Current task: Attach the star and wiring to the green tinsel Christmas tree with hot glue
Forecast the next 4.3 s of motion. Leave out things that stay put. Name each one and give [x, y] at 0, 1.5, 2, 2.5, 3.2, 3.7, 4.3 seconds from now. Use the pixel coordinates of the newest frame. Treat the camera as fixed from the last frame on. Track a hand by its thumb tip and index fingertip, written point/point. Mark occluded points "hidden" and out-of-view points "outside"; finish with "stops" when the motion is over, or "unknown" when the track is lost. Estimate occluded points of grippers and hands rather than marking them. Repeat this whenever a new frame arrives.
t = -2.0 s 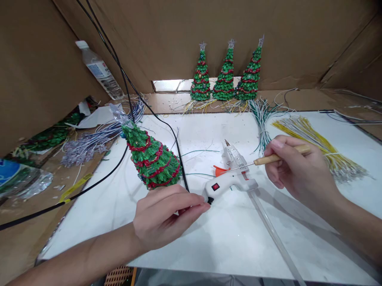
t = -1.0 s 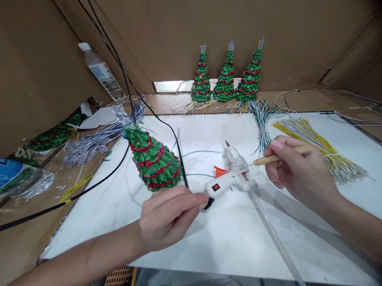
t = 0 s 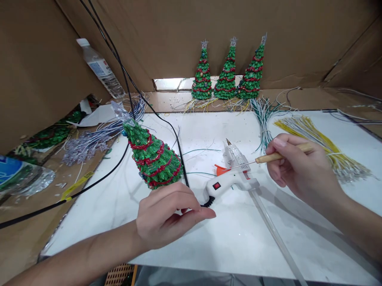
wooden-handled awl: [273, 157] [279, 154] [278, 151] stops
left hand: [211, 213]/[200, 214] [86, 75]/[77, 81] [77, 97]/[79, 121] unknown
right hand: [269, 141]/[269, 157] [279, 138]/[275, 154] [279, 135]/[275, 153] [281, 136]/[276, 150] stops

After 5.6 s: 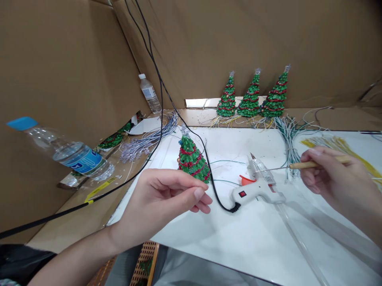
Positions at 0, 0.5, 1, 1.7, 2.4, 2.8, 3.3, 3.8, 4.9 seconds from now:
wooden-handled awl: [304, 165] [304, 165] [304, 165] [304, 165] [305, 165] [305, 164] [307, 153] [318, 166] [310, 167]
left hand: [206, 192]/[210, 196] [209, 207]/[207, 203] [207, 194]/[207, 201] [202, 181]/[184, 210] [205, 176]/[193, 207] [211, 184]/[204, 198] [216, 192]/[197, 207] [238, 200]/[223, 212] [235, 196]/[238, 194]
right hand: [305, 152]/[304, 165] [306, 152]/[305, 164] [303, 152]/[304, 163] [303, 152]/[303, 163] [304, 152]/[304, 164] [304, 151]/[305, 164] [306, 148]/[309, 150] [306, 166]/[310, 167] [304, 168]/[305, 169]

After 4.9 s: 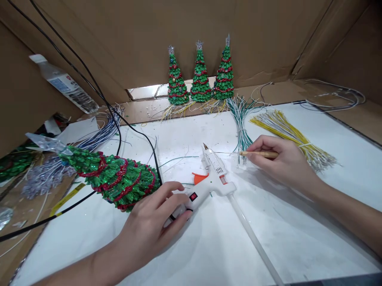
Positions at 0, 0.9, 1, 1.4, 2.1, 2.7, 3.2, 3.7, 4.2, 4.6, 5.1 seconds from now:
wooden-handled awl: [254, 153] [253, 155] [253, 155] [253, 156] [251, 155] [251, 155] [250, 156] [249, 155] [242, 161] [240, 161] [237, 161]
left hand: [183, 210]/[187, 207] [185, 212]/[194, 199] stops
right hand: [249, 156]/[250, 157] [245, 156]/[247, 158] [246, 156]/[248, 159] [247, 156]/[250, 159] [246, 155]/[250, 159] [245, 155]/[250, 159] [246, 155]/[249, 159] [243, 155]/[248, 160] [239, 161]/[248, 169] [237, 162]/[246, 170] [236, 160]/[244, 170]

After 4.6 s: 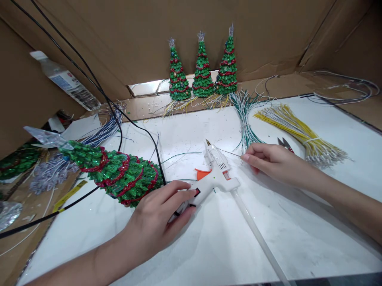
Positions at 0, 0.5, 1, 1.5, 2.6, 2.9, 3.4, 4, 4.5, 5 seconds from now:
wooden-handled awl: [244, 156] [241, 157] [244, 156] [250, 154] [245, 203] [244, 217] [245, 192] [248, 151] hidden hidden
left hand: [191, 208]/[197, 198] [190, 207]/[197, 197] [190, 207]/[196, 198] [189, 210]/[196, 199] [191, 253]/[188, 252] [189, 255]/[188, 259] [190, 251]/[192, 241] unknown
right hand: [241, 158]/[250, 166] [240, 155]/[248, 166] [239, 157]/[243, 162] [238, 158]/[244, 156] unknown

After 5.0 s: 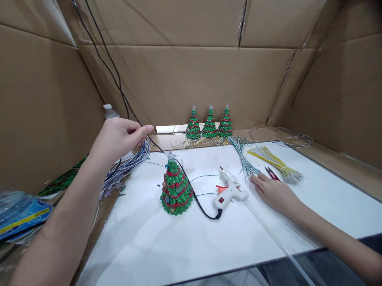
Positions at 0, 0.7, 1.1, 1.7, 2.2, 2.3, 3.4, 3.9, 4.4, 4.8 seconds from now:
green tinsel Christmas tree with star: [175, 188] [172, 180] [173, 170] [175, 185] stops
left hand: [153, 130]/[143, 142] [177, 160]/[175, 161] [173, 189]/[178, 188] [178, 239]/[186, 230] [180, 235]/[190, 224] [179, 235]/[190, 225] [177, 227]/[190, 225] [177, 227]/[190, 224] [180, 229]/[190, 226] [180, 230]/[191, 228]
right hand: [257, 183]/[253, 183] [258, 182]/[251, 180] [258, 182]/[252, 180] [258, 182]/[253, 180] [258, 182]/[252, 179] [258, 181]/[252, 178] [299, 176]/[306, 177] unknown

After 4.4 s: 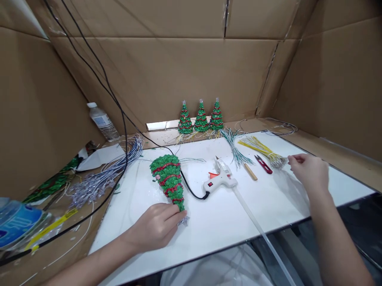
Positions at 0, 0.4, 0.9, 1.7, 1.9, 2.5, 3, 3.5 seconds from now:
single yellow and white LED wire: hidden hidden hidden hidden hidden [289, 160] [298, 157] hidden
left hand: [176, 219]/[186, 215] [176, 220]/[186, 216] [176, 221]/[187, 216] [174, 212]/[184, 204] [152, 179]/[157, 171] [162, 165]/[161, 170] [169, 162]/[166, 166] [168, 162]/[166, 167]

